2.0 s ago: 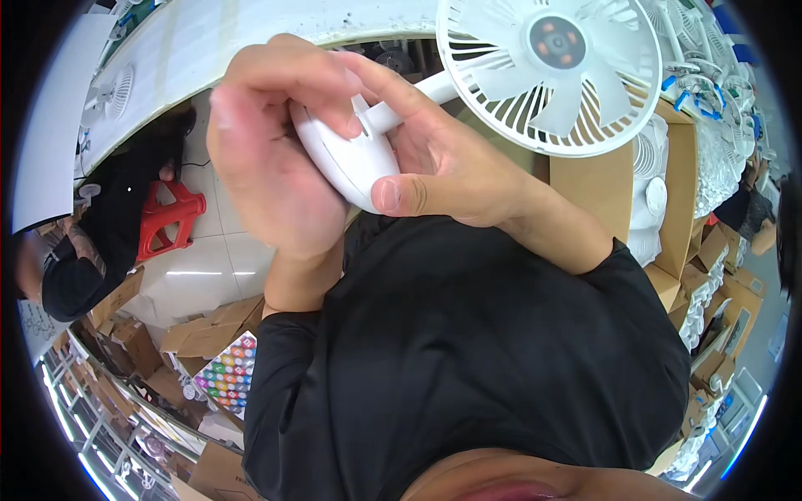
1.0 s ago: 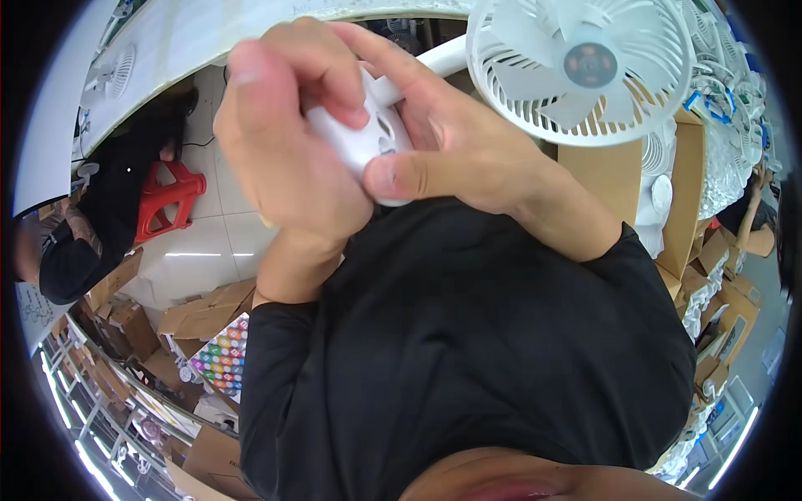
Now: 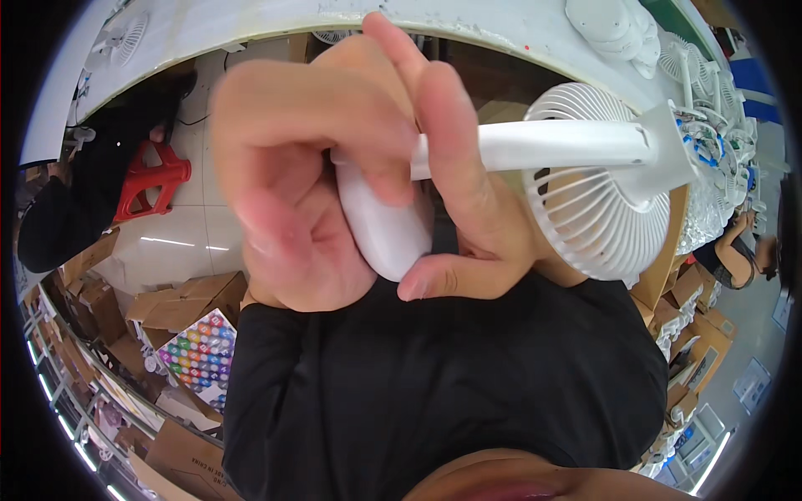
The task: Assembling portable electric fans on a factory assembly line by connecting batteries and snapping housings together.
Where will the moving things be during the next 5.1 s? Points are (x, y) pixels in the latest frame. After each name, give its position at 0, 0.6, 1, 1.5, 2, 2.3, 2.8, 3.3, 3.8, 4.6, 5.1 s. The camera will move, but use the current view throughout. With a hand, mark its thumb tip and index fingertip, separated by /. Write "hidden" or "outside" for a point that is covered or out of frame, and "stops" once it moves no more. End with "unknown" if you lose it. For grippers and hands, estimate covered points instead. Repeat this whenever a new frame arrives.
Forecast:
white portable fan: (514, 148) (524, 191) (503, 138) outside outside stops
white portable fan: hidden hidden hidden outside outside outside outside outside (422, 17) outside outside
blue cylindrical battery: hidden hidden hidden outside outside outside (455, 14) (441, 108) (439, 111) (640, 18) outside
left hand: (200, 214)/(359, 72) (372, 78)/(456, 57) (377, 70)/(406, 75) outside (399, 5)/(393, 6) (400, 5)/(395, 6) outside outside (353, 16)/outside (390, 10)/(391, 5) outside
right hand: (399, 286)/(390, 58) (413, 266)/(438, 71) (393, 218)/(423, 115) outside outside outside outside outside (393, 0)/outside (545, 19)/(550, 12) outside

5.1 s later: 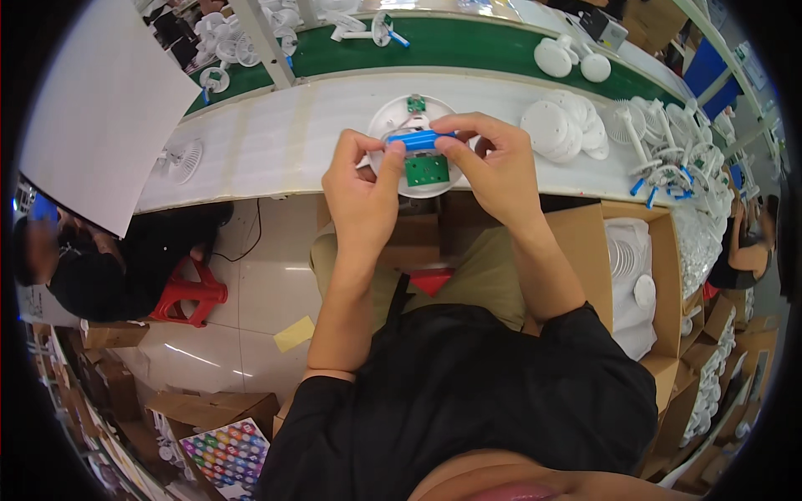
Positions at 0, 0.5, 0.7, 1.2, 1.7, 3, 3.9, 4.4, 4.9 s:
white portable fan: (417, 145) (399, 139) (391, 136) (388, 135) (394, 139) (406, 180) (409, 185) (450, 210) (447, 228)
blue cylindrical battery: (420, 140) (399, 138) (389, 135) (386, 134) (390, 139) hidden hidden hidden hidden
round white base cover: (545, 127) (545, 127) (545, 127) (545, 127) (537, 147) (410, 187) (404, 228) (418, 256) (391, 261)
left hand: (398, 150)/(385, 152) (372, 148)/(357, 156) (356, 144)/(344, 154) (341, 147)/(337, 149) (344, 156)/(344, 149) (388, 239)/(352, 197) (327, 193)/(372, 202) (368, 209)/(405, 229) (324, 189)/(368, 209)
right hand: (444, 145)/(438, 129) (428, 147)/(418, 126) (454, 142)/(444, 114) (540, 124)/(550, 104) (529, 154)/(541, 122) (431, 212)/(435, 158) (417, 259)/(412, 213) (419, 264)/(391, 200) (408, 292)/(384, 210)

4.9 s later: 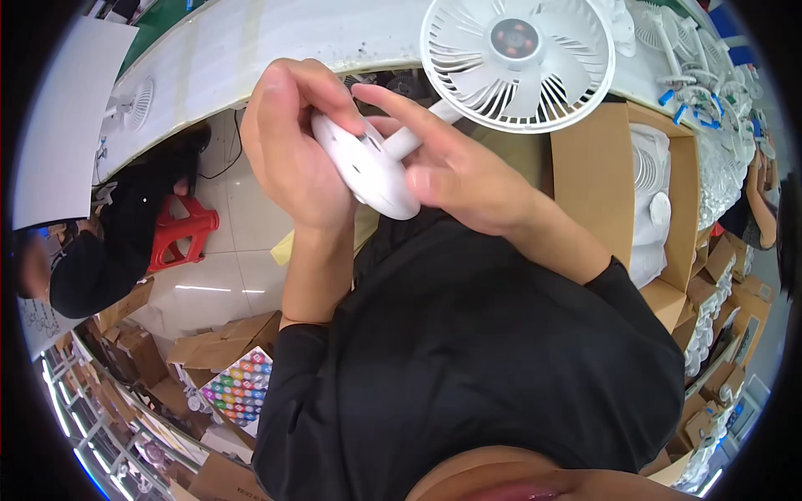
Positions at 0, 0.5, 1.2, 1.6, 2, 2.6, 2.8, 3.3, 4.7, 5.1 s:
white portable fan: (441, 115) (444, 112) (446, 123) (464, 112) (488, 107) (440, 26) outside outside hidden hidden
round white base cover: (356, 173) (352, 183) (360, 196) (363, 205) (385, 206) (367, 157) (401, 50) hidden hidden hidden
white portable fan: hidden hidden hidden hidden hidden hidden outside outside (268, 89) (287, 220)
left hand: (265, 86)/(328, 100) (248, 122)/(347, 139) (275, 114)/(367, 152) (292, 123)/(383, 141) (298, 138)/(400, 150) (280, 82)/(330, 84) (322, 29)/(337, 30) (353, 54)/(351, 52) (205, 127)/(205, 104) (277, 243)/(264, 222)
right hand: (394, 204)/(358, 99) (375, 220)/(348, 96) (386, 231)/(352, 112) (383, 246)/(365, 86) (423, 260)/(375, 82) (399, 190)/(370, 105) (425, 69)/(420, 32) outside outside outside

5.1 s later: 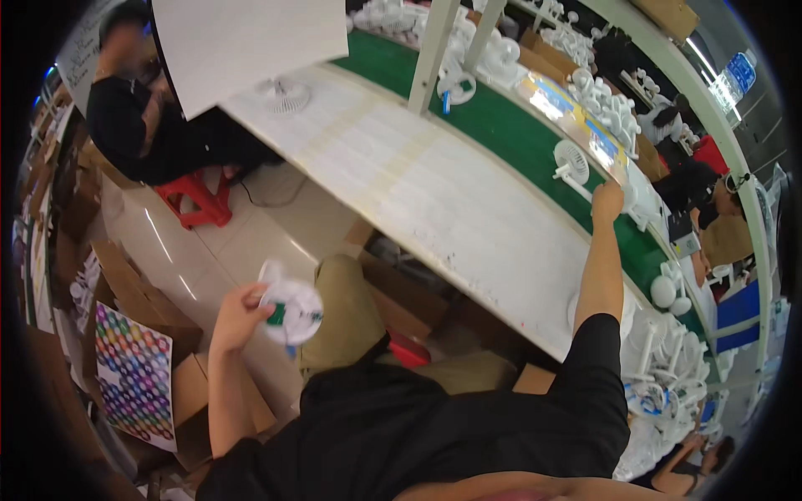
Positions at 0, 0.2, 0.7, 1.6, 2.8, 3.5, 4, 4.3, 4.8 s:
white portable fan: (288, 307) (345, 281) (385, 328) (437, 321) (436, 257) (430, 260) (426, 261) (419, 260) (419, 260)
white portable fan: (581, 179) (590, 183) (438, 352) (434, 239) hidden hidden hidden hidden hidden
left hand: (269, 314)/(270, 290) (324, 294)/(333, 273) (374, 321)/(384, 313) (426, 318)/(432, 307) (404, 312)/(410, 311) (434, 272)/(425, 253) (431, 277)/(425, 254) (423, 284)/(417, 272) (350, 295)/(358, 293)
right hand: (603, 185)/(605, 185) (624, 193)/(629, 185) (482, 362)/(487, 351) (447, 305)/(446, 298) (431, 294)/(433, 290) (472, 402)/(469, 395) (475, 393)/(472, 386) (473, 390)/(470, 385) (422, 270)/(431, 264)

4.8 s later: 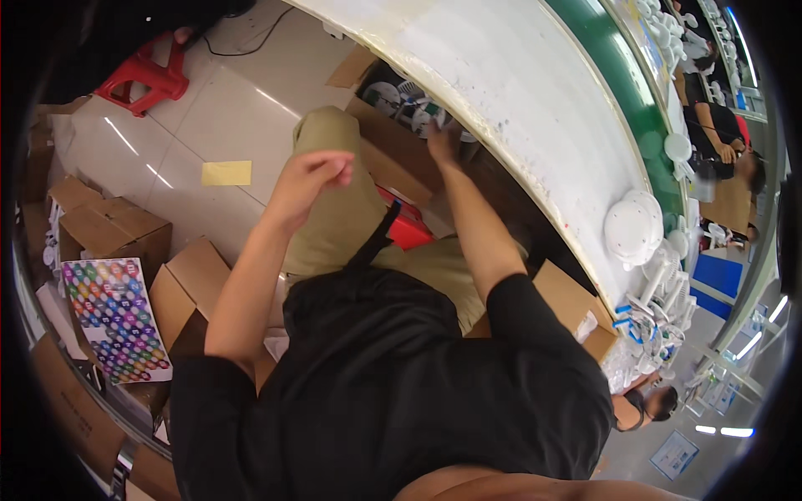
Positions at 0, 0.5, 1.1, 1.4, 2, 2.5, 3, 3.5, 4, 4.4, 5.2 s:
left hand: (345, 168)/(355, 164) (293, 172)/(341, 149) (363, 272)/(494, 126) (481, 413)/(570, 233) (446, 477)/(556, 287) (437, 490)/(548, 323) (412, 490)/(523, 445) (404, 494)/(528, 460) (392, 490)/(520, 470) (408, 478)/(531, 461) (428, 479)/(568, 417)
right hand: (429, 130)/(440, 123) (418, 112)/(427, 114) (425, 192)/(426, 179) (550, 275)/(571, 233) (560, 367)/(594, 343) (539, 351)/(575, 375) (563, 352)/(589, 367) (539, 348)/(563, 364) (537, 350)/(557, 368) (537, 341)/(558, 357) (527, 347)/(543, 364)

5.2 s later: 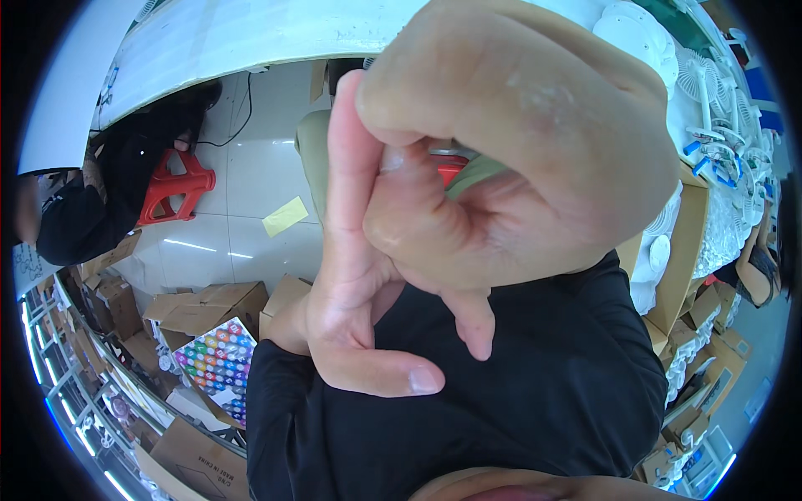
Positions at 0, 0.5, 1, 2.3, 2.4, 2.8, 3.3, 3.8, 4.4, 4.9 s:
white portable fan: hidden hidden hidden outside outside outside outside outside (526, 29) (507, 31)
left hand: (362, 388)/(498, 201) (288, 361)/(333, 71) (267, 349)/(315, 54) outside outside outside outside outside unknown
right hand: (446, 150)/(434, 144) (442, 149)/(428, 147) (440, 185)/(358, 161) outside outside outside outside (528, 25)/(491, 12) (566, 63)/(539, 36) (555, 75)/(525, 48)

